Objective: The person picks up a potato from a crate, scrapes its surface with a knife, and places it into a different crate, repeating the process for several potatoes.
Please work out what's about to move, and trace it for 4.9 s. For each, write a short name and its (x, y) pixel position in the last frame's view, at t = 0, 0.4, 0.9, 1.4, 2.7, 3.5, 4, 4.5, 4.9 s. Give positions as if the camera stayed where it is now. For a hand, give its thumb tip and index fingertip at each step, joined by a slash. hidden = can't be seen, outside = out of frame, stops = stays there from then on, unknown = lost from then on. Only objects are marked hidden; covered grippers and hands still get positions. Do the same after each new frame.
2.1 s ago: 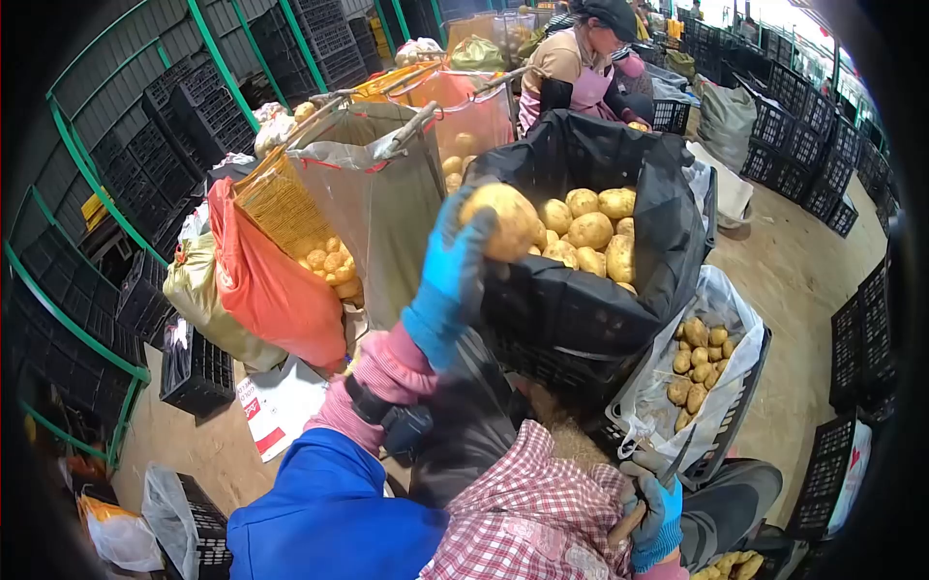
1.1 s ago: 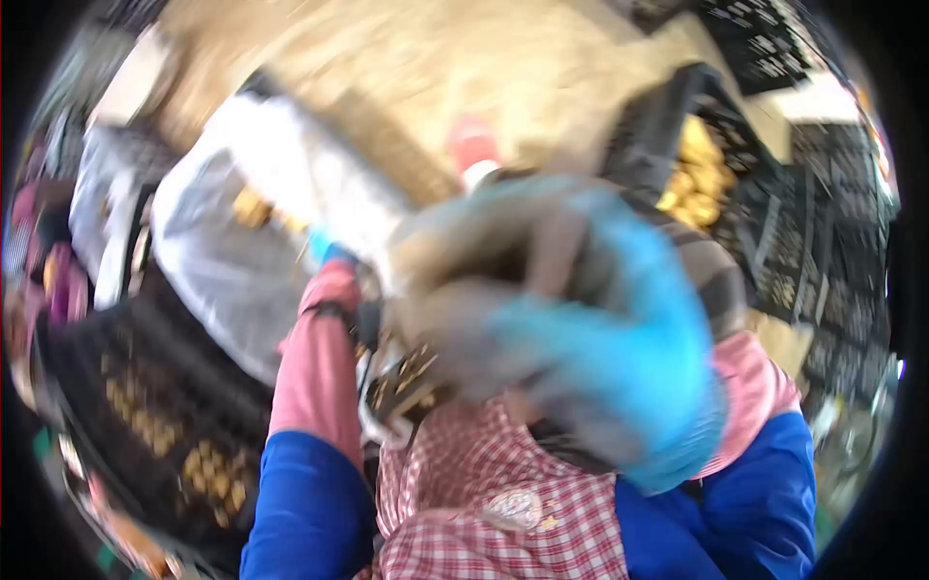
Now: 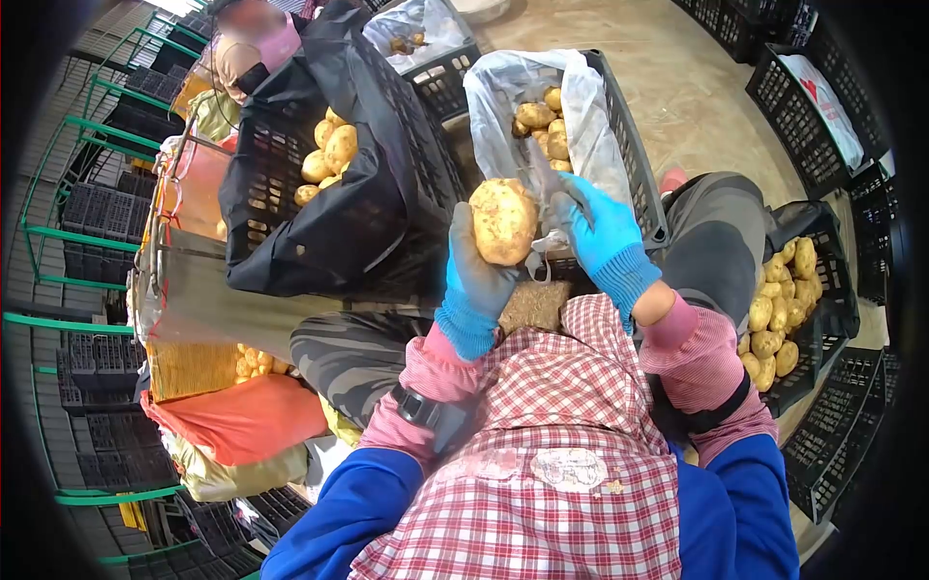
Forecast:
knife with wooden handle: (552, 191) (560, 201) (581, 228) (581, 242) (582, 263) (467, 307) (529, 266) (713, 129) (711, 116)
large speckled potato: (502, 220) (515, 237) (521, 256) (519, 253) (515, 239) (408, 311) (354, 400) hidden hidden
left hand: (467, 209)/(511, 191) (476, 216)/(510, 192) (525, 262)/(512, 230) (478, 225)/(523, 221) (466, 223)/(469, 192) (371, 310)/(394, 279) (359, 398)/(352, 398) (511, 230)/(503, 196) (560, 149)/(549, 133)
right hand: (551, 210)/(559, 176) (523, 201)/(523, 197) (547, 207)/(547, 206) (539, 219)/(538, 210) (552, 234)/(537, 216) (427, 324)/(431, 267) (490, 243)/(490, 228) (694, 110)/(685, 86) (694, 103)/(682, 111)

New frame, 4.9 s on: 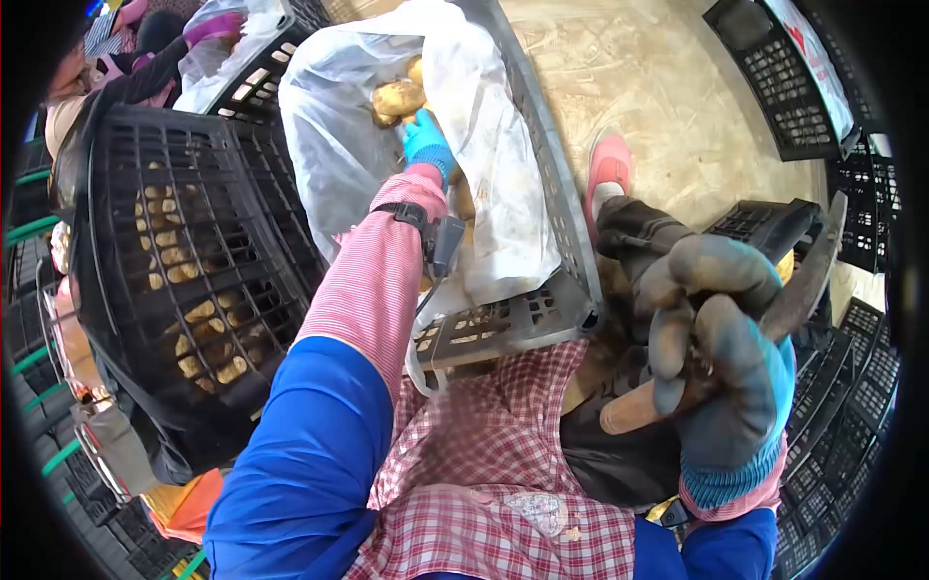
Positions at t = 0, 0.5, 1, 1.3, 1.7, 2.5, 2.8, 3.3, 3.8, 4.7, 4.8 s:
knife with wooden handle: (748, 341) (529, 384) (423, 466) (421, 471) (411, 474) (596, 433) (731, 354) (781, 310) (442, 405) (415, 432) (421, 418)
round potato with dirt patches: (409, 238) (377, 413) (358, 513) (357, 522) (339, 515) hidden hidden hidden hidden hidden hidden
smooth round yellow potato: (447, 169) (447, 169) (447, 169) (447, 169) (447, 169) (447, 169) (447, 169) (432, 169) (367, 437) (356, 448) (358, 452)
left hand: (445, 136)/(425, 117) (381, 403)/(371, 348) (373, 531)/(340, 459) (344, 523)/(348, 483) (279, 477)/(331, 494) unknown
right hand: (725, 291)/(681, 246) (491, 407)/(477, 370) (435, 468)/(396, 445) (429, 471)/(399, 452) (431, 473)/(381, 459) (521, 435)/(526, 336) (739, 289)/(692, 196) (712, 276)/(684, 202) (453, 417)/(431, 381) (426, 436)/(400, 406) (427, 423)/(409, 393)

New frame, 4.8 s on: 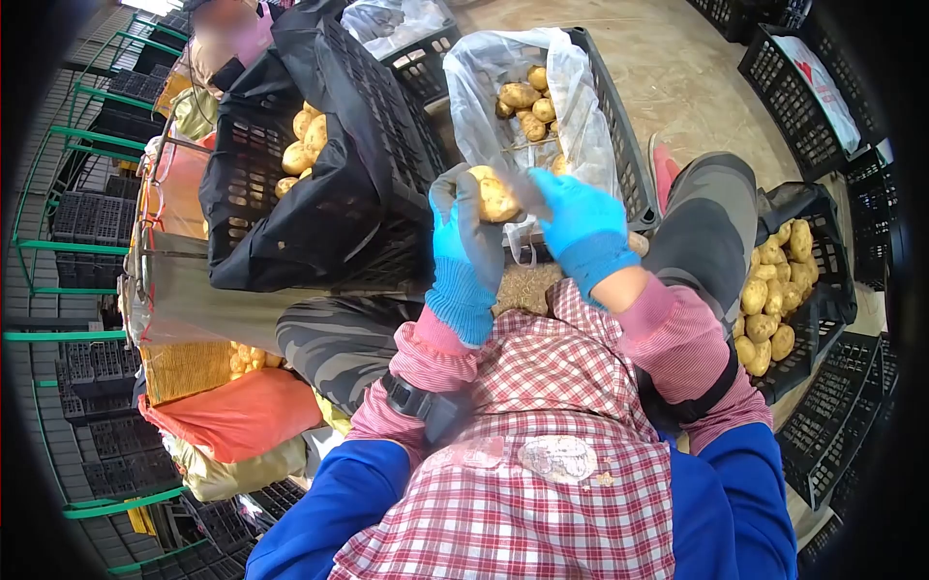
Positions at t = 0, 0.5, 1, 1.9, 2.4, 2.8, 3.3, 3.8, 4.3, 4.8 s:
knife with wooden handle: (537, 203) (562, 210) (557, 202) (568, 220) (568, 219) (565, 224) (565, 240) (552, 248) (552, 246) (572, 229)
smooth round yellow potato: (493, 194) (507, 210) (497, 216) (510, 209) (507, 214) (498, 217) (508, 228) (492, 220) (483, 222) (490, 207)
left hand: (471, 181)/(475, 166) (462, 178)/(494, 170) (459, 192)/(508, 189) (542, 237)/(496, 172) (536, 240)/(500, 182) (536, 247)/(500, 192) (539, 265)/(506, 192) (459, 187)/(482, 176) (421, 186)/(452, 164) (500, 222)/(471, 165)
right hand: (539, 210)/(535, 173) (522, 175)/(516, 177) (515, 196)/(520, 188) (525, 201)/(520, 179) (520, 196)/(519, 190) (523, 196)/(518, 193) (538, 187)/(530, 198) (533, 198)/(502, 231) (528, 211)/(497, 212) (525, 229)/(515, 175)

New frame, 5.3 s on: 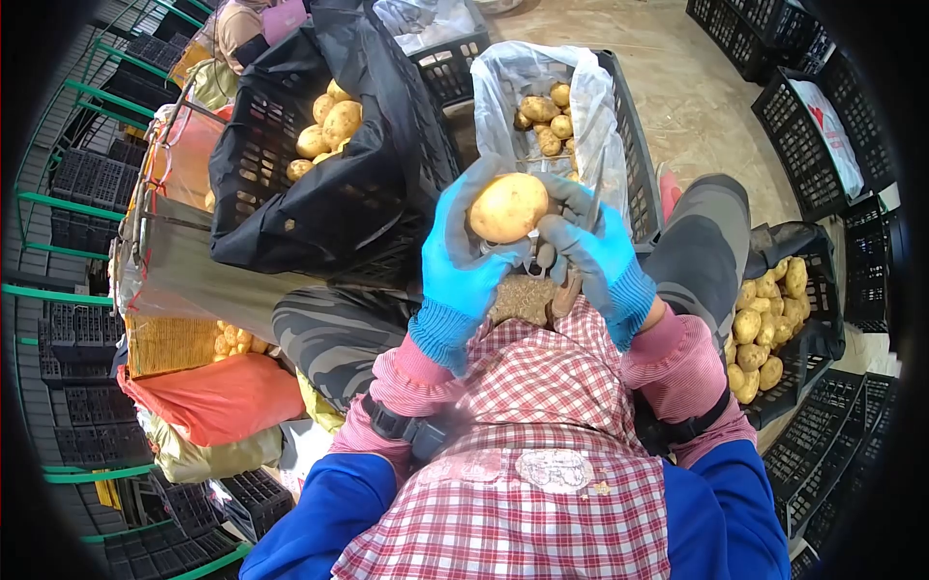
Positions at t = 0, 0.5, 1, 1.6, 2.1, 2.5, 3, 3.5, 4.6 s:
knife with wooden handle: (585, 244) (581, 223) (567, 245) (538, 277) (536, 278) (530, 283) (546, 282) (528, 292) (550, 278)
smooth round yellow potato: (508, 207) (511, 212) (483, 238) (467, 272) (468, 280) (464, 274) (464, 271) (470, 275) (476, 265)
left hand: (535, 248)/(477, 165) (539, 250)/(496, 176) (472, 231)/(469, 200) (486, 321)/(442, 230) (498, 316)/(455, 239) (484, 298)/(450, 239) (471, 295)/(446, 243) (449, 287)/(471, 233) (502, 321)/(463, 251)
right hand: (544, 218)/(534, 187) (540, 198)/(536, 187) (519, 224)/(507, 202) (503, 243)/(492, 223) (503, 244)/(494, 239) (473, 268)/(482, 244) (491, 267)/(499, 237) (502, 259)/(480, 245) (508, 296)/(493, 212)

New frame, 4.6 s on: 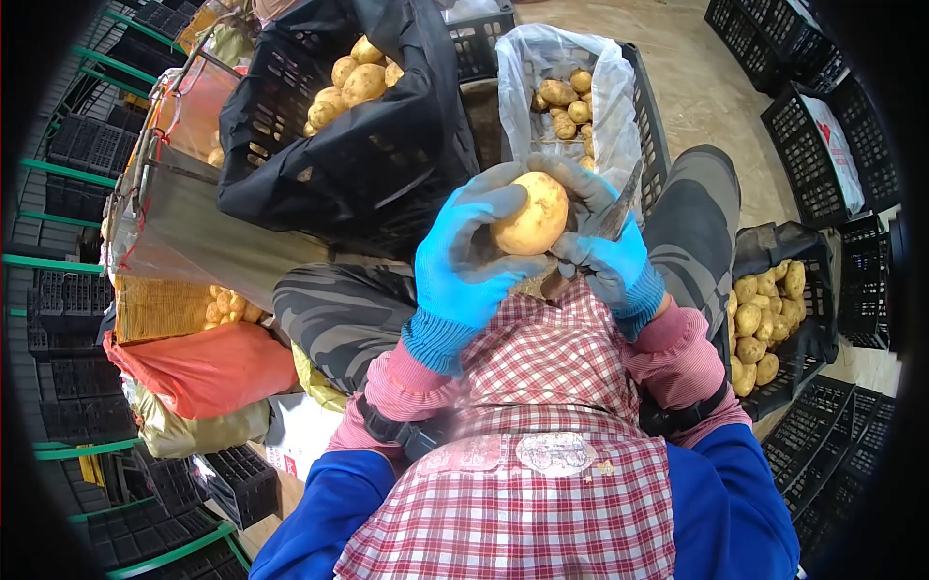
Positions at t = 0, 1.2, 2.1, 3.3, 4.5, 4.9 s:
knife with wooden handle: (602, 232) (604, 219) (591, 213) (733, 97) (594, 210) (603, 210)
smooth round yellow potato: (530, 213) (508, 217) (518, 221) hidden hidden hidden
large oblong potato: (557, 93) (557, 93) (557, 93) (565, 89) (548, 192) (562, 193)
left hand: (552, 272)/(519, 196) (468, 203)/(533, 203) (480, 202)/(548, 214) (565, 84)/(549, 90) (560, 198)/(525, 188) (576, 206)/(540, 184)
right hand: (564, 244)/(545, 165) (559, 189)/(546, 169) (553, 188)/(551, 202) (717, 90)/(708, 101) (585, 204)/(580, 157) (596, 203)/(594, 164)

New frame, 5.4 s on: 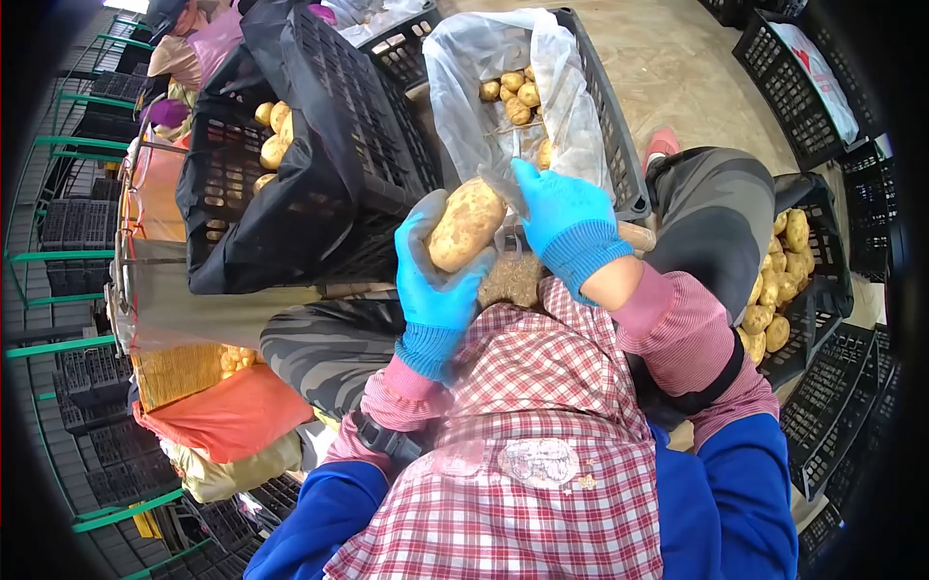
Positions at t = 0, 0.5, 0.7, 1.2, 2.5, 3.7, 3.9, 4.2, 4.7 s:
knife with wooden handle: (537, 207) (538, 207) (531, 203) (552, 214) (546, 238) (538, 285) (531, 275) (509, 254) (503, 271)
large oblong potato: (466, 225) (471, 223) (470, 218) (477, 214) (454, 219) (431, 232) (429, 239) (410, 256) (400, 263)
left hand: (496, 253)/(438, 207) (476, 248)/(453, 205) (478, 246)/(450, 203) (486, 246)/(449, 188) (479, 265)/(406, 189) (409, 225)/(408, 186) (374, 227)/(400, 193) (371, 247)/(369, 205) (383, 261)/(349, 223)
right hand: (526, 210)/(516, 168) (524, 211)/(518, 170) (522, 205)/(515, 177) (510, 165)/(503, 154) (514, 185)/(482, 184) (504, 282)/(503, 246) (501, 303)/(503, 279) (509, 264)/(490, 220) (499, 278)/(485, 242)

